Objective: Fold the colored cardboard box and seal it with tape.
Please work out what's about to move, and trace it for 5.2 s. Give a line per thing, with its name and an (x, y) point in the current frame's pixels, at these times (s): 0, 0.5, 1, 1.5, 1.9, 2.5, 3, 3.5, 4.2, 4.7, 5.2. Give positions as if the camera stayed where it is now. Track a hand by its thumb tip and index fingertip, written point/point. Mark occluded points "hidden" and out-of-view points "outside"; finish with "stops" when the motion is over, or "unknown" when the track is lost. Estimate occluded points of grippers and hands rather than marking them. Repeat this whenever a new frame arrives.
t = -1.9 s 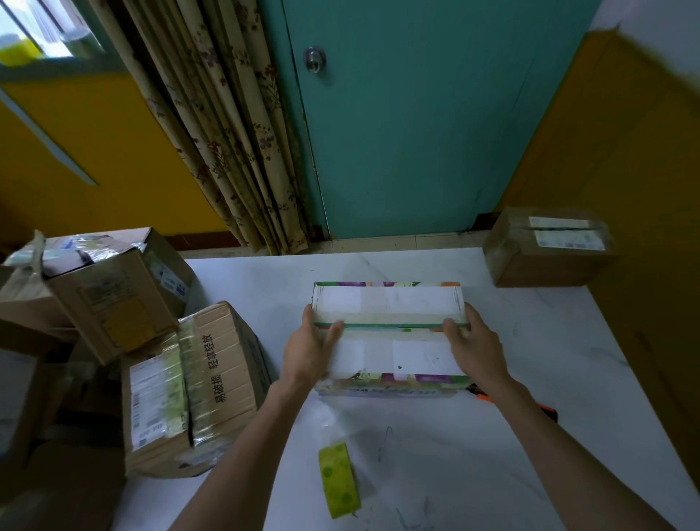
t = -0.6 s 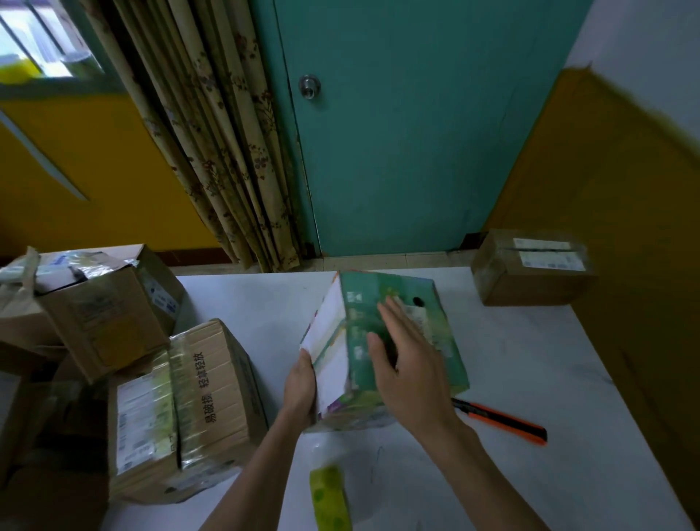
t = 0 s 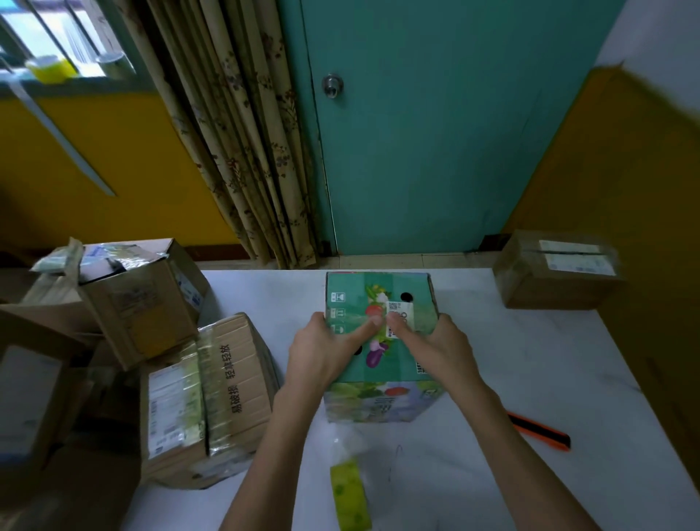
green colorful printed cardboard box: (382, 346) (383, 346) (382, 346) (382, 345) (383, 346) (382, 346) (384, 347) (384, 347) (386, 350) (383, 352) (411, 347)
left hand: (377, 318)/(346, 327) (349, 305)/(336, 326) (335, 305)/(333, 325) (361, 300)/(334, 323) (333, 295)/(335, 328) (327, 304)/(335, 332) (355, 318)/(341, 332) (380, 305)/(341, 328) (369, 315)/(349, 326) (322, 308)/(336, 332) (322, 333)/(345, 350)
right hand: (389, 315)/(416, 328) (407, 308)/(420, 329) (432, 305)/(425, 335) (399, 301)/(418, 337) (412, 300)/(413, 332) (436, 314)/(428, 338) (443, 320)/(435, 354) (381, 308)/(419, 333) (403, 324)/(409, 328) (441, 322)/(425, 350) (360, 355)/(357, 327)

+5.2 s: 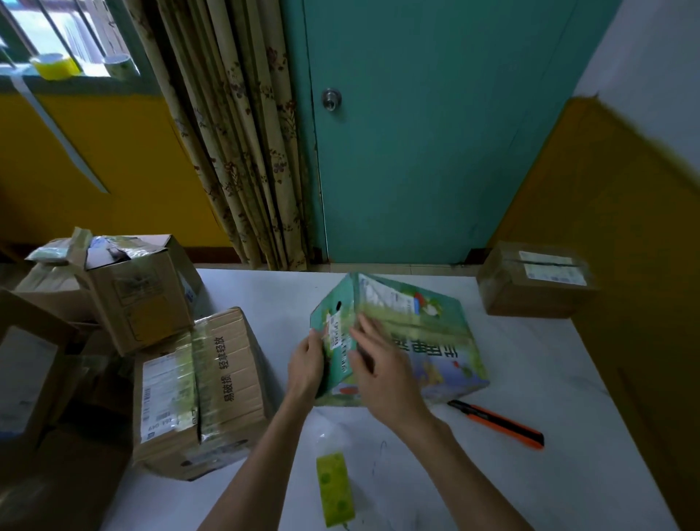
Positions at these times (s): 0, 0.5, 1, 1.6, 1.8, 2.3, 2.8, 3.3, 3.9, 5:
green colorful printed cardboard box: (398, 342) (388, 354) (389, 351) (392, 349) (391, 350) (391, 355) (390, 354) (386, 353) (385, 355) (386, 335)
left hand: (314, 327)/(335, 346) (350, 339)/(328, 336) (356, 329)/(317, 322) (380, 330)/(321, 312) (357, 330)/(321, 308) (365, 341)/(308, 330) (338, 344)/(311, 324) (384, 348)/(323, 318) (316, 335)/(311, 321) (311, 323)/(315, 340)
right hand: (351, 346)/(348, 321) (393, 339)/(448, 314) (422, 324)/(447, 329) (383, 331)/(454, 314) (415, 325)/(450, 323) (415, 339)/(450, 336) (447, 336)/(445, 341) (386, 351)/(460, 336) (456, 342)/(450, 340) (430, 298)/(429, 286)

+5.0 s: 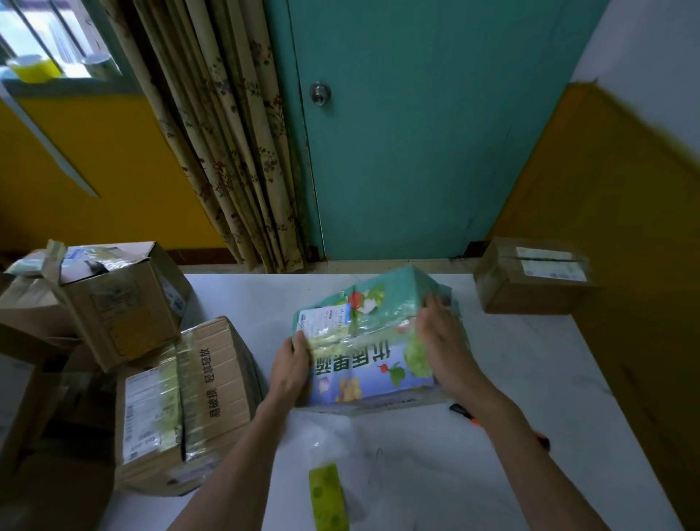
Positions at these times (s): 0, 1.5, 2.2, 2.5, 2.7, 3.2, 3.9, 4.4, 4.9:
green colorful printed cardboard box: (377, 342) (360, 339) (384, 338) stops
left hand: (300, 331)/(306, 347) (345, 309)/(305, 307) (364, 312)/(337, 300) (364, 303)/(348, 295) (364, 298)/(357, 291) (366, 298)/(355, 288) (365, 296)/(349, 302) (373, 310)/(338, 305) (360, 296)/(342, 304)
right hand: (420, 305)/(420, 290) (350, 300)/(403, 272) (376, 305)/(409, 304) (405, 299)/(417, 305) (429, 294)/(427, 315) (418, 304)/(417, 321) (435, 303)/(422, 336) (405, 306)/(412, 343) (440, 303)/(446, 348)

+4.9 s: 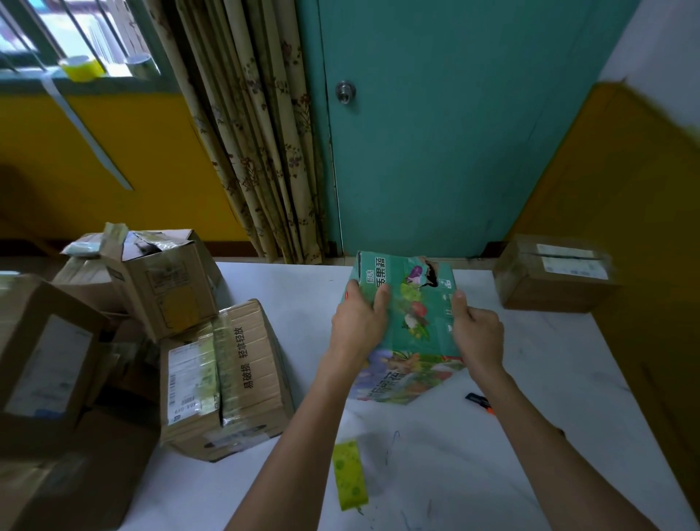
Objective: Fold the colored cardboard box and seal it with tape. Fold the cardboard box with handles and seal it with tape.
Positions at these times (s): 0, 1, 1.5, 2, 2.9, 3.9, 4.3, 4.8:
green colorful printed cardboard box: (404, 326) (441, 326) (518, 329) (579, 330) (567, 331) stops
brown cardboard box with white label and black Chinese text: (224, 380) (224, 380) (224, 380) (224, 380) (224, 380) (233, 377) (282, 368) (361, 348)
left hand: (386, 281)/(368, 290) (406, 329)/(358, 340) (471, 324)/(450, 326) (545, 329)/(502, 313) (486, 356)/(469, 342) (179, 385)/(181, 387) (243, 377)/(237, 376) (339, 352)/(322, 347)
right hand: (461, 291)/(466, 333) (527, 316)/(517, 321) (575, 326)/(579, 332) (647, 335)/(657, 340) (617, 347)/(622, 347) (268, 364)/(264, 362) (315, 363)/(315, 358) (396, 352)/(401, 344)

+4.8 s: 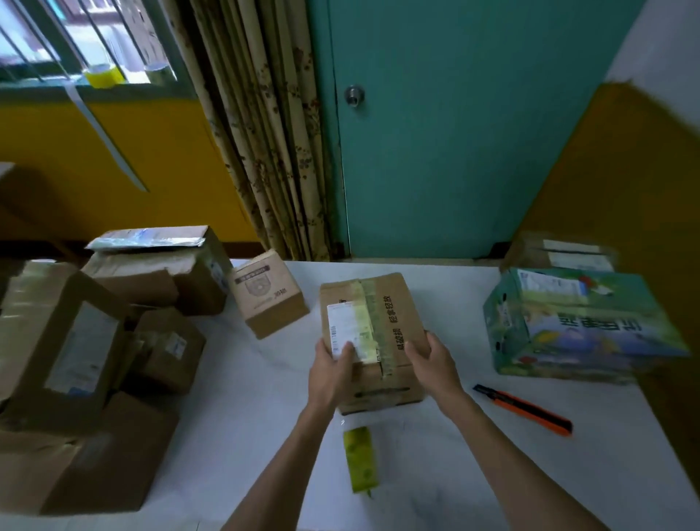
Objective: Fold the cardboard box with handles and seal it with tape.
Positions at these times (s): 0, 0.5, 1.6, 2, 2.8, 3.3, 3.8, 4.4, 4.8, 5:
brown cardboard box with white label and black Chinese text: (372, 339) (400, 331) (410, 341) (406, 339) (392, 330) stops
left hand: (351, 340)/(334, 336) (382, 331)/(362, 309) (395, 354)/(389, 307) (374, 332)/(402, 306) (382, 312)/(359, 287) (388, 311)/(369, 279) (388, 311)/(368, 280) (384, 316)/(363, 282) (382, 314)/(360, 286) (323, 330)/(310, 322)
right hand: (406, 341)/(411, 334) (418, 347)/(445, 325) (413, 374)/(437, 359) (402, 400)/(403, 379) (406, 310)/(421, 283) (401, 310)/(424, 283) (406, 308)/(424, 280) (406, 311)/(430, 286) (405, 311)/(427, 287) (416, 334)/(418, 313)

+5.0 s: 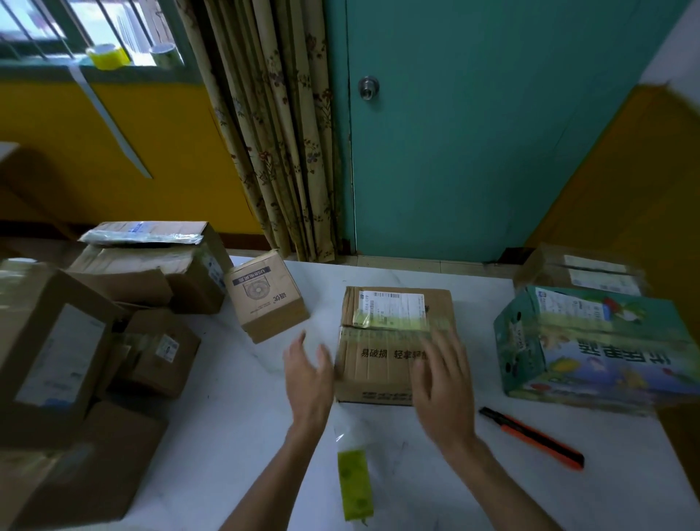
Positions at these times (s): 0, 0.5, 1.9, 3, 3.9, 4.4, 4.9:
yellow-green roll of clear tape: (355, 484) (351, 484) (430, 496) (475, 319) (470, 322) (482, 328) (483, 352)
left hand: (322, 344)/(308, 333) (345, 450)/(334, 467) (330, 388)/(344, 395) (305, 331)/(314, 333) (361, 282)/(331, 284) (375, 302)/(339, 292) (371, 301)/(340, 294)
right hand: (422, 358)/(425, 333) (335, 462)/(336, 483) (389, 462)/(417, 505) (420, 312)/(464, 317) (422, 321)/(449, 310) (436, 324)/(478, 331) (454, 334)/(479, 354)

